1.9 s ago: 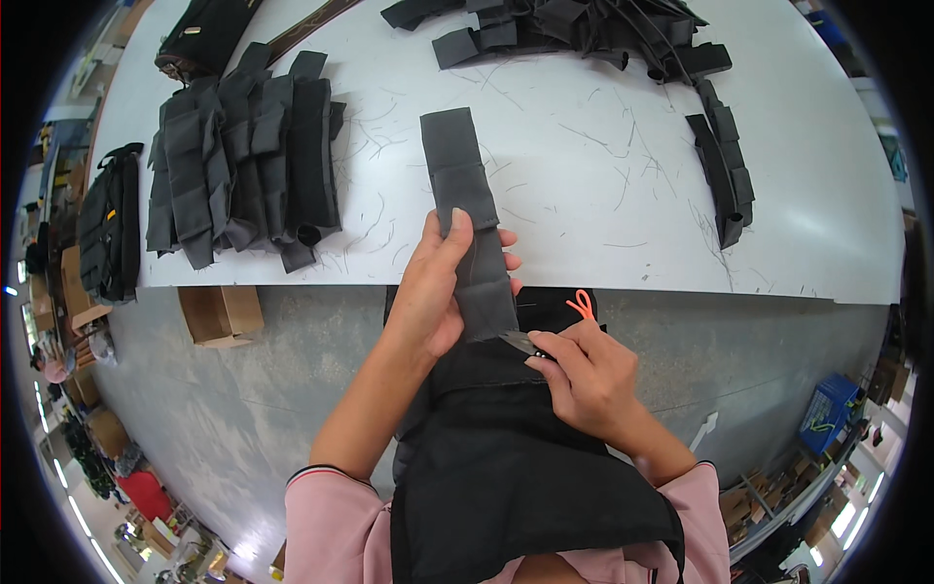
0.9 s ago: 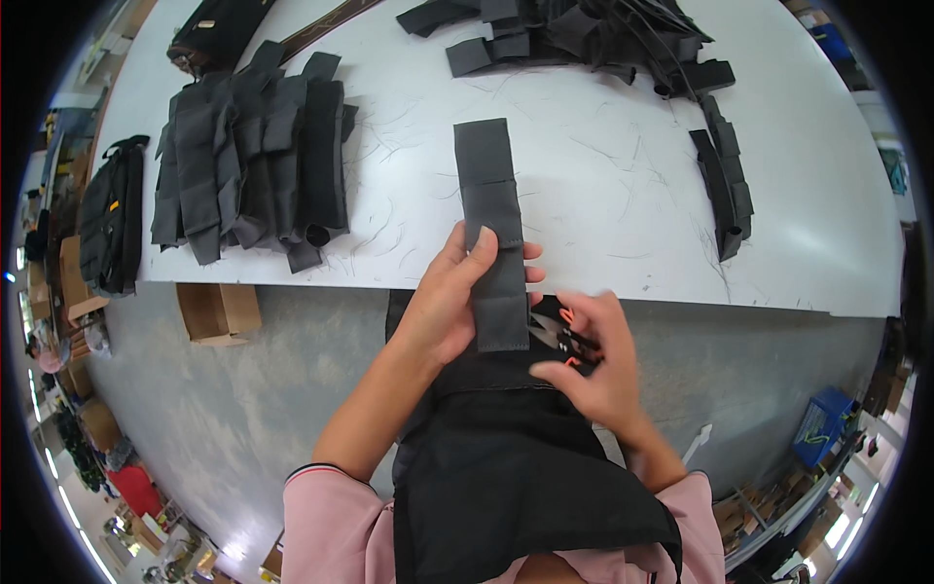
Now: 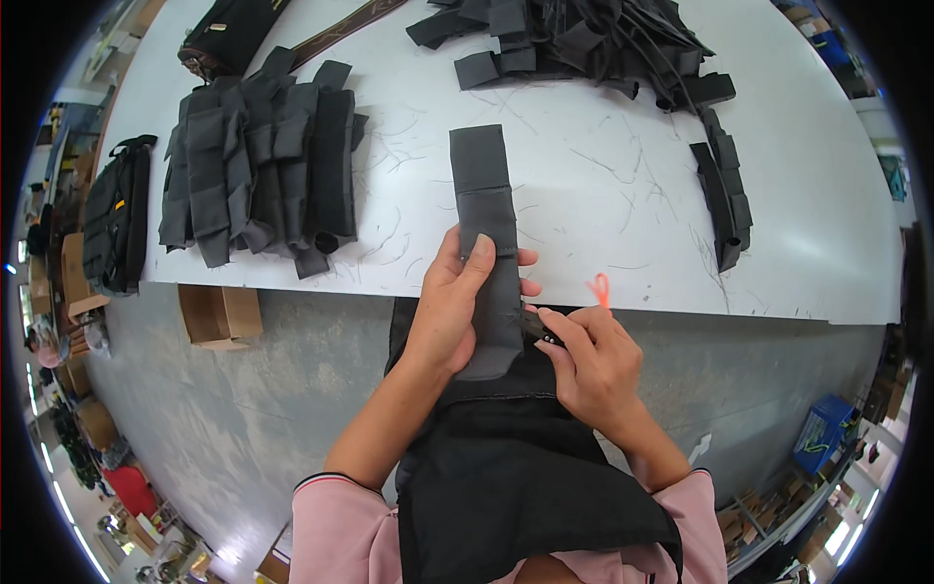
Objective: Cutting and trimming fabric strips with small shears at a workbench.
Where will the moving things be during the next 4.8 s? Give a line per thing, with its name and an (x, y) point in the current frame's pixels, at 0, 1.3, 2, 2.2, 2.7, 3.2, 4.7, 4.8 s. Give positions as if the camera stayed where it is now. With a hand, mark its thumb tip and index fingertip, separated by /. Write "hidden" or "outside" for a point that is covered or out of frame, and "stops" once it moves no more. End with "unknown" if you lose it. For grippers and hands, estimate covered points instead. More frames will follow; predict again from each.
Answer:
small thread shears with orange cord: (547, 333) (556, 330) (590, 250) (552, 258) (571, 344) (577, 340) (562, 309) (557, 292)
dark gray looped fabric strip: (489, 248) (502, 266) (518, 317) (520, 336) (499, 339) (505, 339) (510, 289) (506, 296)
left hand: (482, 233)/(500, 231) (475, 241)/(518, 253) (513, 353)/(500, 307) (538, 378)/(508, 340) (513, 357)/(501, 322) (516, 364)/(505, 335) (500, 307)/(498, 276) (509, 316)/(509, 296)
right hand: (546, 346)/(545, 315) (539, 339)/(550, 311) (562, 247)/(557, 254) (525, 262)/(521, 272) (556, 351)/(569, 321) (562, 351)/(564, 327) (529, 314)/(534, 312) (524, 312)/(525, 312)

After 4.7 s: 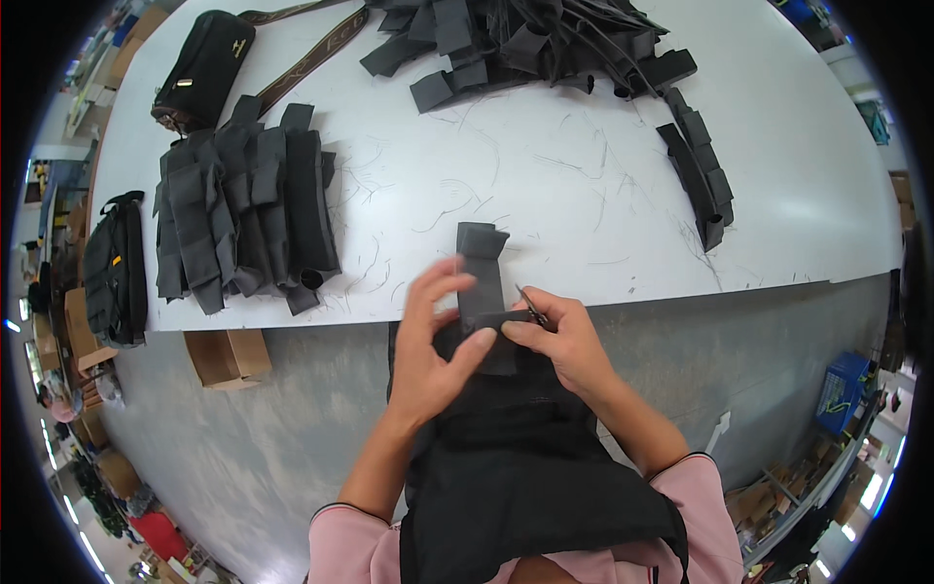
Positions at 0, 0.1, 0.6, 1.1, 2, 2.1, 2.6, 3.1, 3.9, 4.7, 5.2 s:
small thread shears with orange cord: (539, 314) (531, 298) (551, 319) (549, 316) (534, 323) (534, 323) (555, 327) (541, 328) (558, 328) (559, 316) (532, 349)
dark gray looped fabric strip: (485, 302) (482, 309) (494, 310) (497, 313) (485, 315) (485, 315) (491, 317) (492, 320) (500, 320) (484, 321) (483, 323)
left hand: (477, 321)/(472, 291) (487, 328)/(485, 308) (490, 313)/(488, 299) (490, 318)/(495, 308) (489, 330)/(494, 313) (490, 332)/(495, 315) (488, 334)/(493, 320) (490, 342)/(502, 324) (493, 342)/(498, 329) (476, 303)/(491, 304) (473, 297)/(485, 298)
right hand: (507, 324)/(512, 321) (500, 323)/(503, 322) (543, 323)/(552, 298) (541, 319)/(545, 298) (531, 331)/(532, 308) (529, 332)/(532, 308) (543, 333)/(548, 311) (548, 339)/(545, 317) (555, 335)/(553, 311) (539, 324)/(547, 295) (541, 353)/(535, 332)

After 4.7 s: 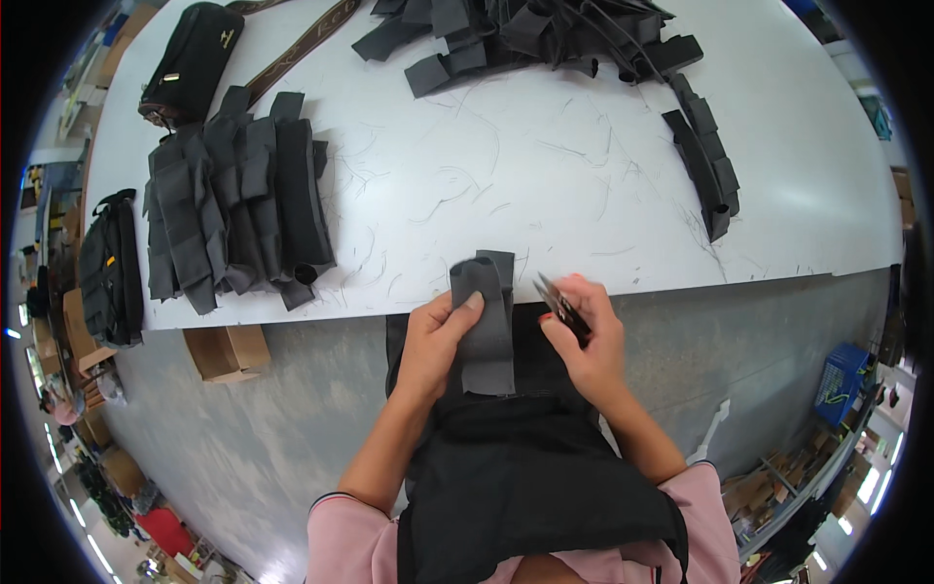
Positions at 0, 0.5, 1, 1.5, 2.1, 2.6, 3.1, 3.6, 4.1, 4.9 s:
small thread shears with orange cord: (565, 310) (537, 344) (545, 348) (552, 349) (538, 351) (566, 330) (548, 353) (565, 350) (535, 355) (563, 352)
dark gray looped fabric strip: (487, 314) (489, 319) (499, 330) (499, 328) (497, 329) (501, 330) (505, 331) (508, 335) (505, 337) (516, 343)
left hand: (479, 296)/(494, 296) (476, 290)/(489, 291) (482, 298)/(484, 304) (481, 300)/(484, 305) (477, 293)/(486, 290) (478, 299)/(486, 288) (479, 294)/(488, 287) (487, 299)/(495, 298) (492, 304)/(500, 304) (506, 307)/(512, 306)
right hand: (544, 317)/(553, 287) (546, 348)/(541, 327) (544, 356)/(545, 333) (547, 360)/(547, 335) (549, 362)/(547, 341) (566, 354)/(563, 330) (535, 360)/(546, 337) (552, 351)/(556, 331) (532, 367)/(533, 345) (565, 374)/(558, 354)

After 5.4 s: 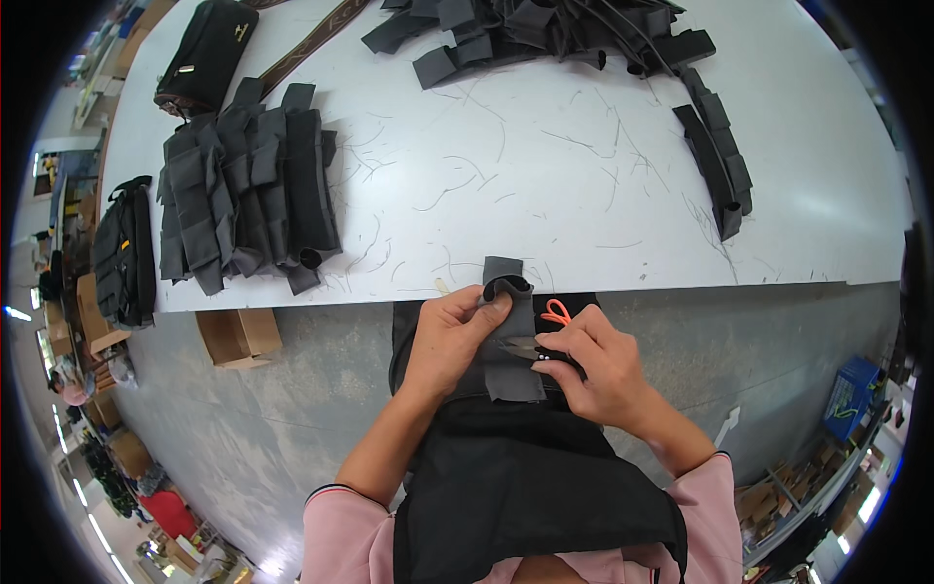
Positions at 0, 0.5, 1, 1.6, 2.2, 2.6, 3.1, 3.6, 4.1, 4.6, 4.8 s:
small thread shears with orange cord: (540, 353) (537, 353) (589, 367) (696, 195) (689, 183) (569, 230) (550, 250) (536, 289) (532, 290) (515, 314) (511, 315)
dark gray looped fabric strip: (509, 326) (507, 325) (514, 352) (238, 194) (259, 182) stops
dark gray looped fabric strip: (709, 169) (709, 169) (709, 169) (709, 169) (658, 159) (527, 212) (505, 280) (493, 290) (493, 302) (473, 319) (473, 320)
left hand: (505, 297)/(514, 298) (502, 295)/(509, 310) (489, 317)/(502, 321) (259, 227)/(254, 227) (512, 244)/(507, 180) (521, 244)/(513, 204) (485, 244)/(502, 256) (460, 236)/(492, 267) (461, 242)/(492, 275) (470, 248)/(495, 292) (469, 250)/(494, 294)
right hand: (542, 362)/(546, 340) (537, 360)/(543, 341) (566, 378)/(575, 341) (685, 189)/(684, 176) (652, 185)/(665, 163) (527, 243)/(535, 227) (543, 281)/(518, 259) (532, 300)/(531, 257) (539, 298)/(536, 269) (538, 315)/(518, 300) (535, 316)/(514, 301)

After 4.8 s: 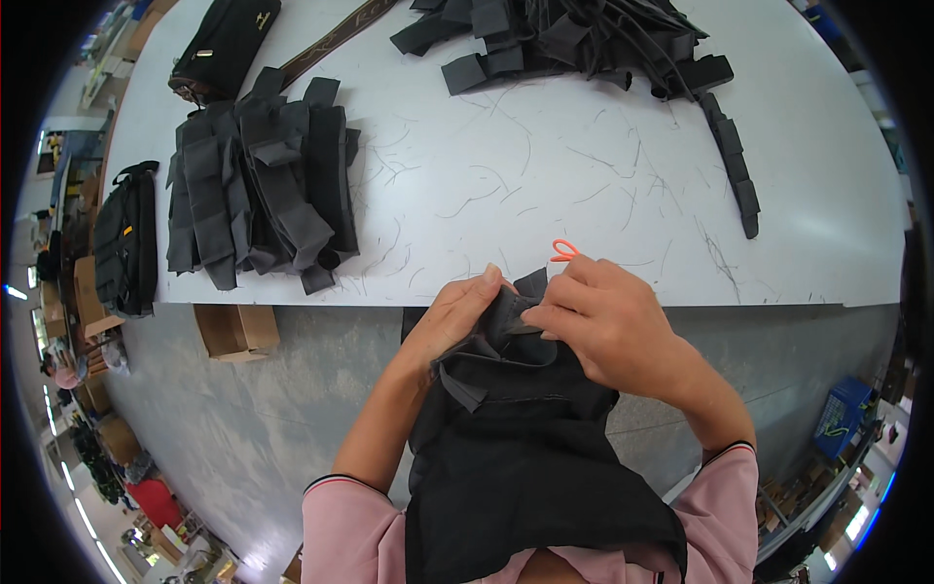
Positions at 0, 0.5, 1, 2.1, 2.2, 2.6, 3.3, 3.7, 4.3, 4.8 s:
small thread shears with orange cord: (534, 328) (568, 368) (574, 332) (553, 328) (554, 330) (561, 330) (546, 353) (540, 365) (521, 355) (552, 366)
dark gray looped fabric strip: (498, 331) (552, 297) (526, 278) (531, 283) (533, 285) (537, 285) (505, 268) (495, 269) (487, 269) (494, 271)
left hand: (495, 263)/(515, 306) (509, 319)/(515, 287) (516, 327)/(509, 275) (509, 336)/(513, 282) (510, 337)/(514, 286) (514, 335)/(515, 288) (471, 253)/(518, 256) (447, 247)/(504, 242) stops
right hand: (556, 330)/(539, 315) (564, 332)/(558, 327) (576, 339)/(576, 306) (567, 342)/(560, 317) (567, 343)/(561, 318) (577, 346)/(564, 325) (535, 361)/(542, 328) (534, 379)/(533, 344) (536, 371)/(523, 345) (554, 374)/(550, 347)

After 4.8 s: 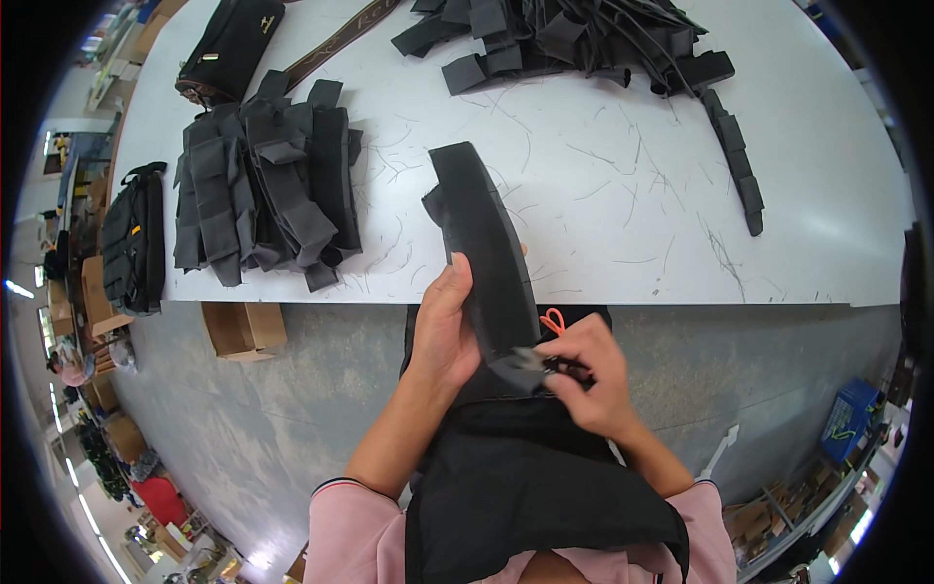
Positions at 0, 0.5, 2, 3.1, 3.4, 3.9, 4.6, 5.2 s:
small thread shears with orange cord: (552, 364) (538, 322) (541, 334) (566, 325) (560, 315) (511, 343) (497, 350) (538, 336)
dark gray looped fabric strip: (492, 267) (496, 268) (493, 276) (496, 279) (489, 274) (489, 292) (497, 296) (513, 298)
left hand: (446, 249)/(497, 238) (459, 256)/(507, 247) (459, 268)/(494, 260) (459, 269)/(488, 264) (466, 272)/(491, 266) (492, 302)/(530, 277) (504, 299)/(542, 282) (485, 284)/(508, 281)
right hand: (554, 372)/(549, 344) (538, 332)/(542, 305) (538, 341)/(552, 323) (557, 331)/(562, 309) (550, 328)/(555, 305) (514, 348)/(516, 328) (506, 356)/(503, 336) (512, 336)/(526, 327)

